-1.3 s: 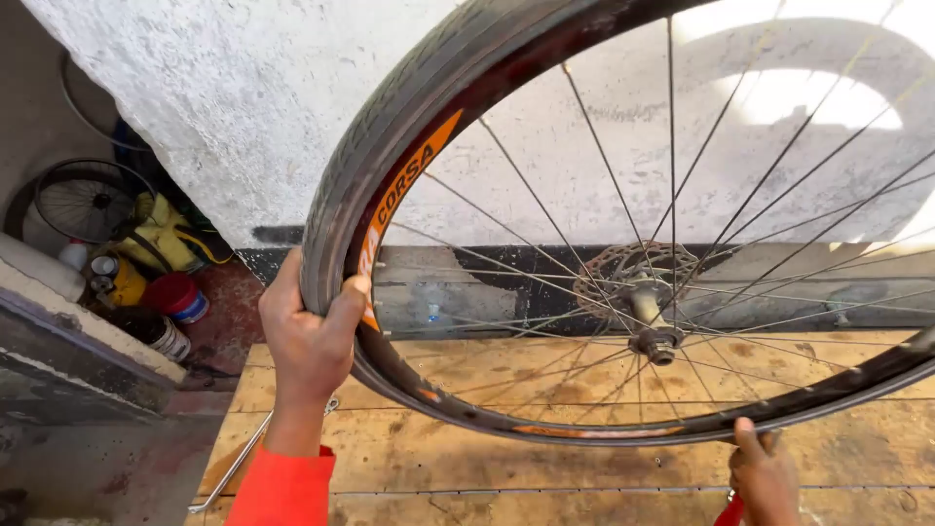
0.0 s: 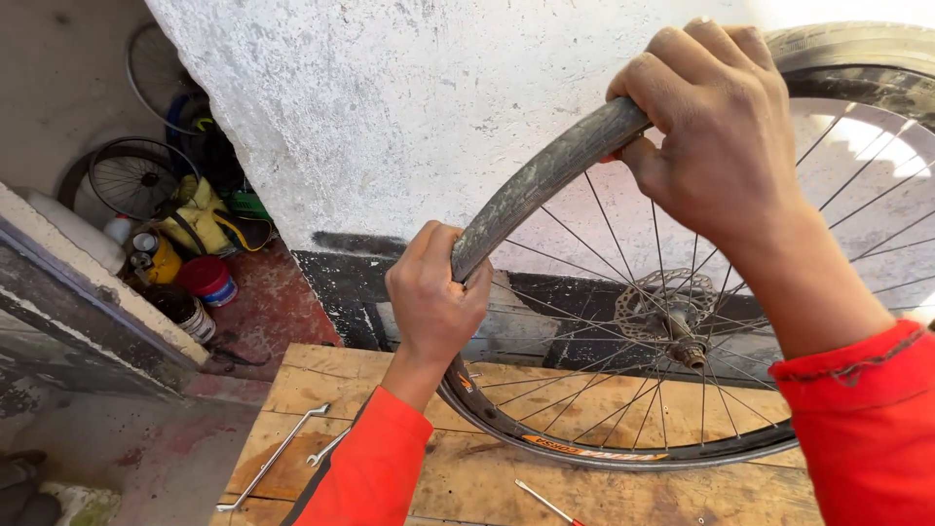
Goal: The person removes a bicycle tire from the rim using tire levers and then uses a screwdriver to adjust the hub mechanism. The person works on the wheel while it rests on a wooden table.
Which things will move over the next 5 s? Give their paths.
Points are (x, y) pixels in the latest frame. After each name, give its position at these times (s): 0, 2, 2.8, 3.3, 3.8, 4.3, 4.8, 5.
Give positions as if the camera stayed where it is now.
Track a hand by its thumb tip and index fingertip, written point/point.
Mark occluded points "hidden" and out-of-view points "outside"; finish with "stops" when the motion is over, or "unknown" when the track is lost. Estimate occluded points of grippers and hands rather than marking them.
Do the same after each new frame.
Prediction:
black spoked bicycle wheel with orange decals: (672, 319) (662, 317) (657, 321) (670, 321) (678, 338) (724, 340) (732, 349) (754, 341)
worn black bicycle tire: (548, 168) (470, 146) (475, 178) (477, 202) (493, 230) (547, 247) (550, 243) (550, 282)
left hand: (478, 250)/(466, 254) (467, 387)/(447, 378) (465, 405)/(457, 396) (463, 421)/(458, 411) (472, 428)/(468, 423) (495, 435)/(492, 438) (507, 436)/(506, 436) (495, 455)/(505, 459)

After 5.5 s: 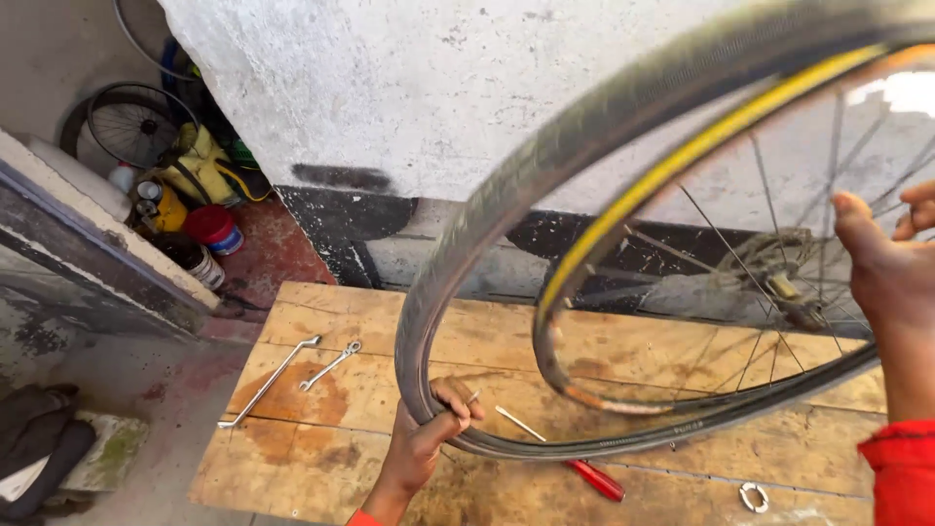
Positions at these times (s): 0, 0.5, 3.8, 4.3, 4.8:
black spoked bicycle wheel with orange decals: (782, 285) (694, 265) (683, 248) (683, 248) (668, 254)
worn black bicycle tire: (489, 212) (603, 256) (830, 342) stops
left hand: (464, 408)/(467, 415) (511, 423)/(509, 437) (713, 454)/(714, 447) (562, 404)/(565, 403) (471, 260)/(475, 276)
right hand: (843, 190)/(903, 197) (715, 198)/(741, 217) unknown

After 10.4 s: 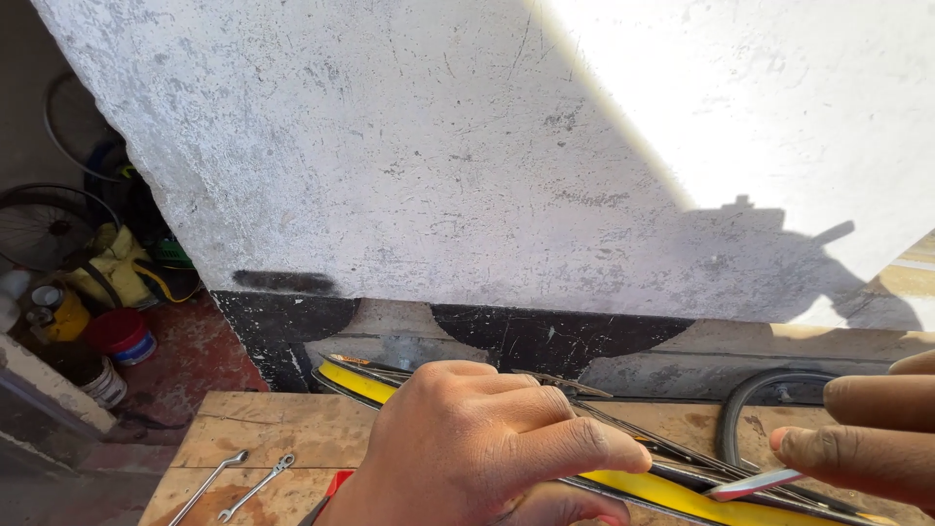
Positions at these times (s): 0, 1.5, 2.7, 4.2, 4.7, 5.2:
black spoked bicycle wheel with orange decals: (562, 431) (540, 434) (580, 426) (599, 432) (615, 422) (615, 413)
red-handled screwdriver: (774, 479) (690, 471) (731, 462) outside outside outside
yellow rim tape: (643, 489) (571, 515) (681, 525) outside (831, 525) (876, 474)
left hand: (623, 509)/(639, 461) (600, 518)/(627, 513) (665, 490)/(635, 504) (746, 520)/(672, 481) (792, 513)/(706, 474) (845, 483)/(759, 447)
right hand: (802, 491)/(756, 422) (693, 489)/(682, 518) (736, 460)/(750, 482) outside outside outside

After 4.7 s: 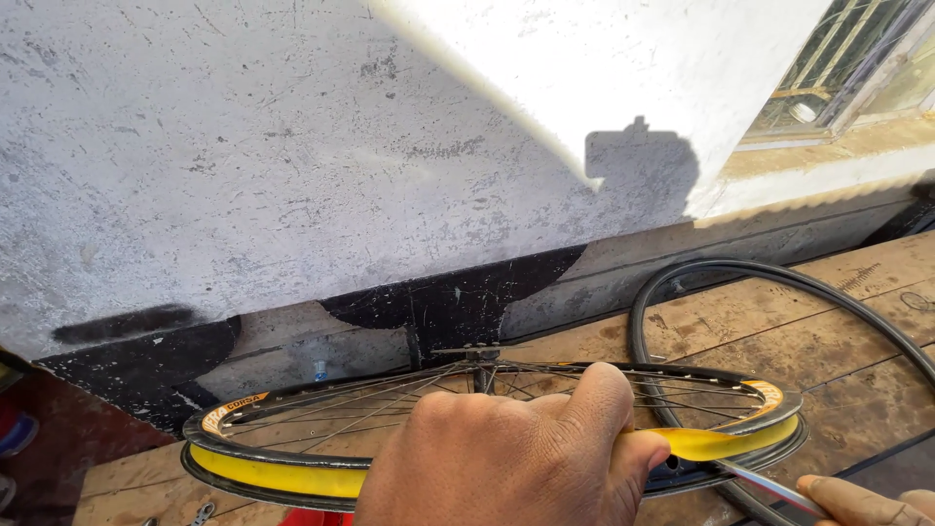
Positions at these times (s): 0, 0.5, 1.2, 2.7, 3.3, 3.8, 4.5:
black spoked bicycle wheel with orange decals: (484, 397) (487, 385) (488, 368) (462, 369) (457, 375) (414, 395) (455, 408)
red-handled screwdriver: (789, 495) (795, 449) (802, 442) (779, 369) (781, 310) (782, 299) (830, 351)
yellow rim tape: (687, 443) (721, 377) (737, 365) (723, 297) (717, 297) (691, 310) (561, 346)
left hand: (655, 439)/(575, 425) (698, 391)/(623, 379) (716, 376)/(637, 363) (697, 312)/(637, 321) (697, 318)/(626, 326) (660, 342)/(596, 340) (550, 373)/(491, 392)
right hand: (830, 501)/(799, 460) (885, 503)/(799, 491) outside/(885, 483) (795, 399)/(800, 477) (915, 423)/(814, 290) (895, 348)/(813, 282) (765, 390)/(760, 321)

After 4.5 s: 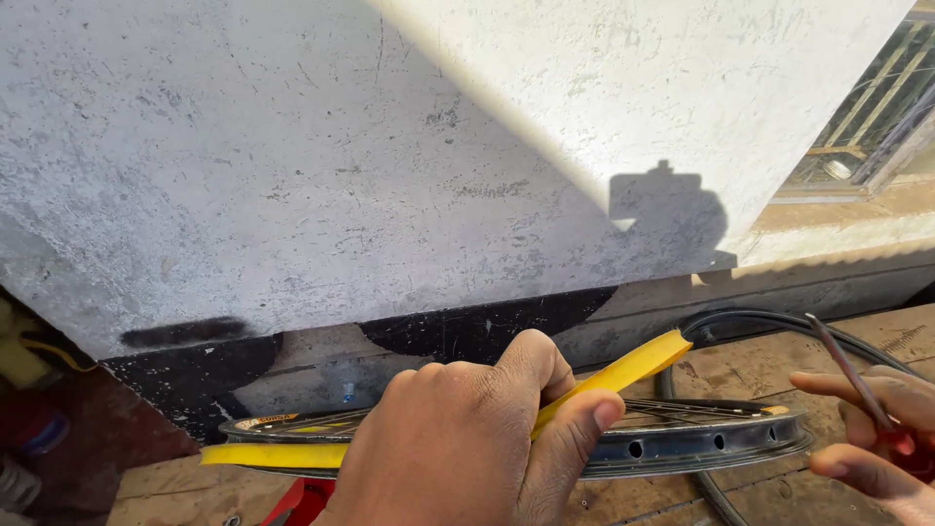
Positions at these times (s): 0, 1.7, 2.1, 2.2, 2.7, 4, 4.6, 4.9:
black spoked bicycle wheel with orange decals: (511, 431) hidden (542, 443) (552, 442) (559, 447) (620, 479) (496, 357) (495, 352)
red-handled screwdriver: (874, 409) hidden hidden hidden hidden hidden (626, 446) (621, 432)
left hand: (603, 405)/(545, 418) (328, 428)/(337, 430) (385, 449)/(381, 473) (391, 465)/(367, 490) (381, 448)/(370, 456) (395, 429)/(382, 409) (276, 319)/(281, 319) (286, 322)/(281, 320)

